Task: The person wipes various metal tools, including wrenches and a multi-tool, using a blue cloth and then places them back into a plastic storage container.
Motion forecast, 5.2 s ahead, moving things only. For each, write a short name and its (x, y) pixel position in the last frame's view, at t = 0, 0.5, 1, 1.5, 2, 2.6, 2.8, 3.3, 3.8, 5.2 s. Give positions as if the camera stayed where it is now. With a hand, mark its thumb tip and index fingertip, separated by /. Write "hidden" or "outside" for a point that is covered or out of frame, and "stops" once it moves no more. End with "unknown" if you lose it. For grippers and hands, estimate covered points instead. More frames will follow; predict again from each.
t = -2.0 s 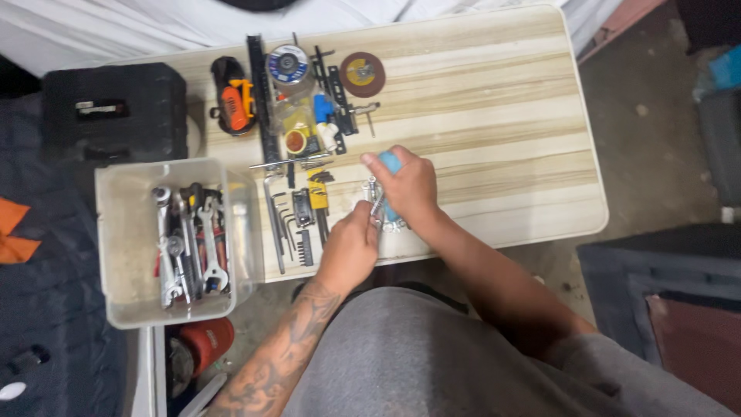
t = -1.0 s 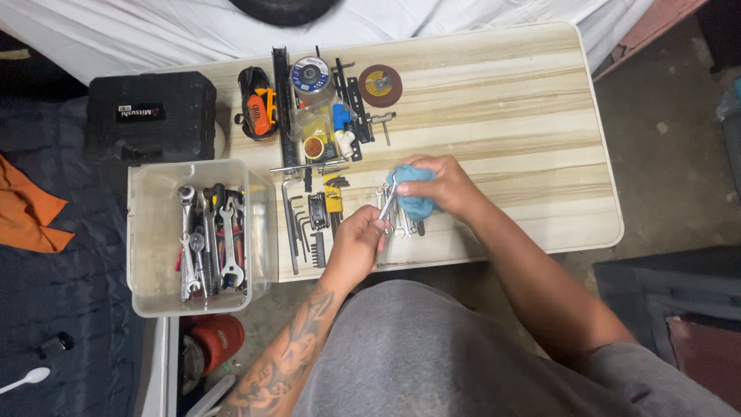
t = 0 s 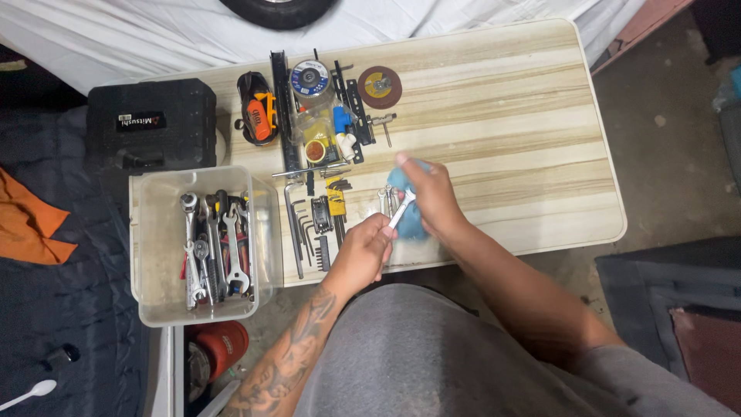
blue cloth: (405, 199) (413, 194) (402, 200) (399, 209) (394, 241) (426, 190) (429, 169) (415, 178) (412, 177) (395, 215)
long silver combination wrench: (399, 213) (407, 209) (390, 211) (391, 209) (363, 189) (387, 203) (396, 210) (384, 190) (387, 194) (381, 229)
left hand: (389, 226)/(394, 239) (395, 221)/(390, 250) (382, 226)/(390, 246) (391, 234)/(387, 240) (364, 190)/(378, 191) (367, 219)/(381, 203) (381, 234)/(389, 232) (378, 214)/(377, 225) (381, 217)/(376, 220) (377, 226)/(385, 247)
right hand: (399, 155)/(397, 176) (438, 133)/(416, 176) (396, 165)/(388, 175) (399, 164)/(388, 176) (367, 210)/(370, 220) (424, 160)/(422, 168) (417, 157)/(419, 166) (421, 164)/(427, 154) (397, 184)/(411, 164) (379, 171)/(383, 187)

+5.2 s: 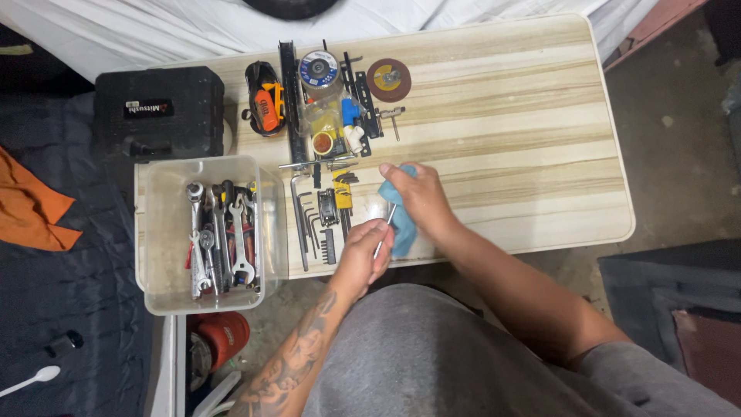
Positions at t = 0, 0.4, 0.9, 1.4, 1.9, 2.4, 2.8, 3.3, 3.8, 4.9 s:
blue cloth: (401, 211) (414, 194) (408, 168) (382, 181) (368, 226) (369, 217) (363, 221) (374, 223) stops
long silver combination wrench: (387, 225) (385, 214) (392, 198) (382, 176) (348, 205) (329, 191) (323, 197) (233, 220) (212, 240) hidden
left hand: (383, 222)/(390, 243) (373, 225)/(376, 247) (382, 204)/(389, 233) (362, 196)/(383, 237) (326, 174)/(344, 172) (333, 200)/(344, 202) (319, 222)/(333, 228) (231, 256)/(232, 249) (221, 285)/(197, 264) (270, 245)/(265, 231)
right hand: (386, 166)/(389, 183) (448, 143)/(421, 153) (402, 149)/(389, 175) (370, 179)/(366, 207) (355, 235)/(364, 239) (362, 220)/(369, 225) (357, 202)/(360, 197) (236, 231)/(241, 233) (208, 233)/(213, 237) (301, 209)/(305, 203)

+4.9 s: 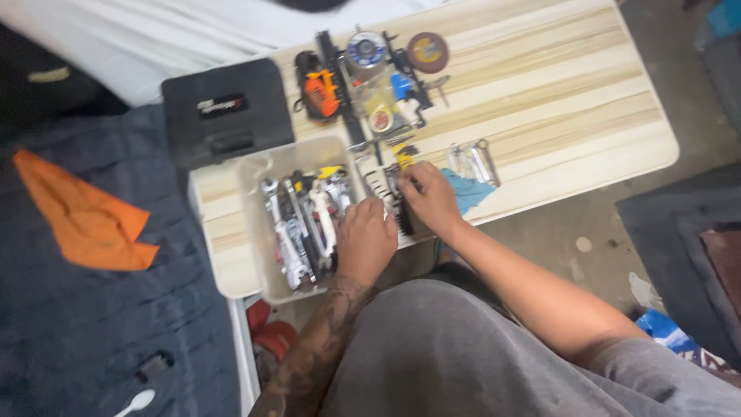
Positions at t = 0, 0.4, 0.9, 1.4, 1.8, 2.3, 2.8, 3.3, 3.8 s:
blue cloth: (467, 191) (455, 187) (520, 175) (531, 178) (532, 150) (538, 147) (545, 140) (524, 143) (526, 160)
medium silver combination wrench: (463, 162) (463, 162) (463, 162) (456, 161) (488, 145) (531, 156) (535, 172) (512, 160) (512, 141)
left hand: (391, 218)/(381, 206) (465, 197)/(453, 173) (461, 169)/(454, 175) (454, 172)/(448, 172) (491, 158)/(485, 155) (529, 163)/(526, 180) (524, 159)/(537, 173) (511, 163)/(503, 170) (508, 136)/(499, 144)
right hand: (401, 182)/(402, 177) (467, 195)/(468, 184) (523, 166)/(518, 153) (532, 167)/(527, 158) (528, 142)/(530, 126) (511, 129)/(518, 141) (530, 119)/(521, 126) (510, 129)/(499, 130) (508, 167)/(500, 149)

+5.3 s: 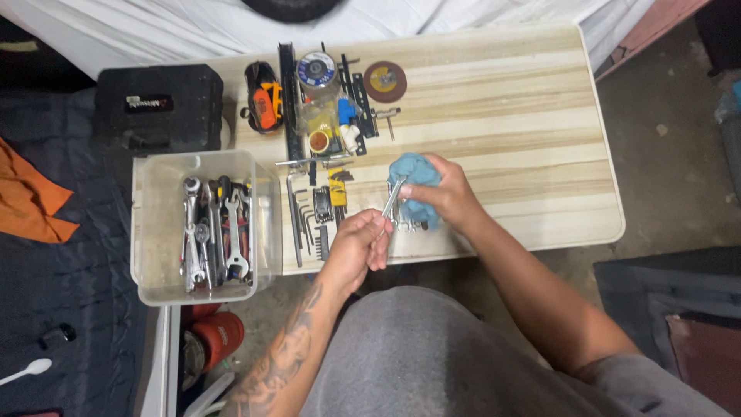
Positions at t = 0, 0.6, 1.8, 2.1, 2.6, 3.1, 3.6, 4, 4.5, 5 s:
blue cloth: (415, 185) (422, 201) (424, 188) (383, 203) (400, 227) (417, 208) (404, 208) (378, 217) (371, 220) (371, 214)
medium silver combination wrench: (393, 199) (393, 205) (385, 196) (392, 201) (377, 199) (391, 215) (397, 220) (370, 221) (338, 223) (241, 230)
left hand: (381, 218)/(389, 230) (376, 222)/(386, 230) (372, 213)/(380, 226) (385, 218)/(396, 228) (370, 196)/(366, 193) (370, 206)/(376, 209) (394, 223)/(396, 240) (382, 225)/(385, 235) (338, 242)/(345, 252) (235, 254)/(243, 254)
right hand: (406, 189)/(405, 168) (434, 160)/(412, 171) (449, 154)/(421, 170) (387, 183)/(376, 194) (385, 204)/(383, 206) (414, 178)/(411, 185) (395, 175)/(401, 191) (378, 188)/(376, 195) (356, 200)/(372, 182) (242, 225)/(249, 232)

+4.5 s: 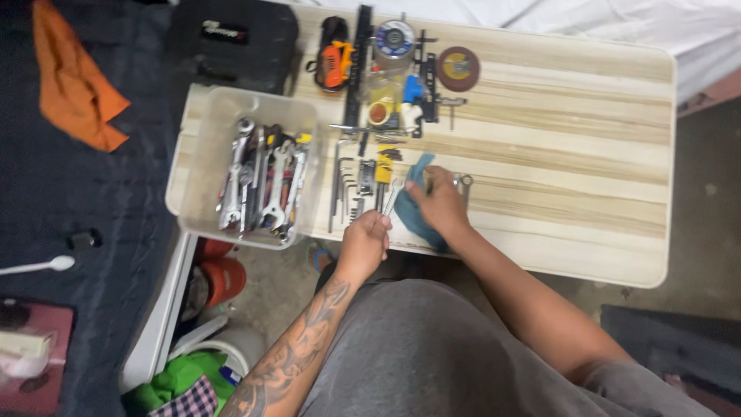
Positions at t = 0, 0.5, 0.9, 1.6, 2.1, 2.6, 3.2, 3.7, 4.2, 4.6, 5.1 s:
blue cloth: (416, 206) (417, 201) (417, 201) (417, 201) (417, 201) (405, 181) (474, 212) (474, 217) (430, 185) (426, 168) (399, 156)
medium silver combination wrench: (391, 200) (301, 183) (243, 185) (241, 181) hidden hidden hidden hidden hidden hidden hidden
small silver combination wrench: (439, 184) (439, 184) (439, 184) (439, 184) (439, 184) (439, 184) (439, 184) (439, 184) (426, 189) (398, 178) (391, 197)
left hand: (386, 219)/(389, 231) (290, 204)/(296, 206) (241, 216)/(228, 192) (264, 220)/(239, 194) (264, 198)/(251, 175) (366, 216)/(360, 211) (436, 193)/(427, 190) (431, 196)/(422, 190) (422, 199)/(426, 186) (384, 194)/(386, 186) (388, 198)/(394, 213)
right hand: (411, 183)/(429, 169) (303, 178)/(307, 186) (246, 167)/(250, 174) (243, 151)/(247, 166) (274, 165)/(270, 169) (401, 218)/(400, 185) (484, 212)/(486, 205) (481, 217)/(480, 206) (425, 162)/(435, 180) (463, 121)/(437, 136) (431, 139)/(406, 131)

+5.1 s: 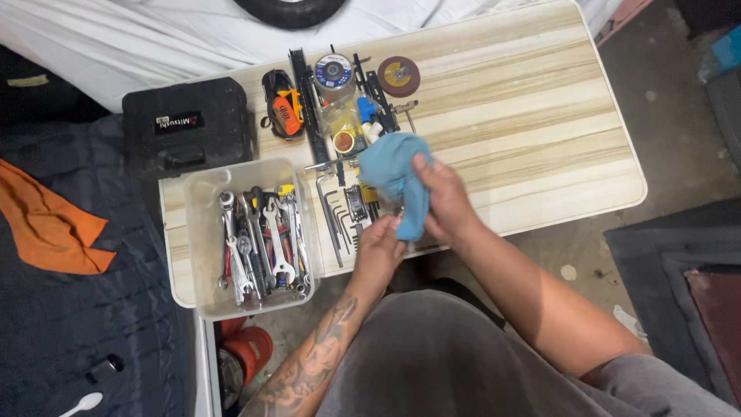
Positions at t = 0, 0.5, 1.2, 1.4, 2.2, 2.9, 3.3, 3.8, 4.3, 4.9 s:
blue cloth: (397, 177) (383, 207) (401, 222) (407, 221) (404, 190) (407, 204) (417, 218) (416, 221) (420, 235) (416, 233)
small silver combination wrench: (399, 215) (394, 202) (386, 183) (385, 205) (387, 205) (388, 205) (397, 217) (400, 221) (403, 226) hidden
left hand: (398, 218)/(407, 229) (380, 210)/(395, 207) (366, 206)/(368, 211) (383, 198)/(378, 201) (396, 221)/(407, 233) (385, 220)/(390, 229) (396, 226)/(396, 232) (391, 220)/(390, 231) (406, 229)/(401, 228) (401, 237)/(401, 237)
right hand: (421, 153)/(394, 152) (402, 183)/(378, 177) (390, 205)/(391, 199) (394, 221)/(399, 210) (400, 166)/(417, 152) (400, 195)/(407, 175) (408, 198)/(410, 195) (431, 181)/(418, 182) (415, 189)/(407, 198) (412, 194)/(412, 196)

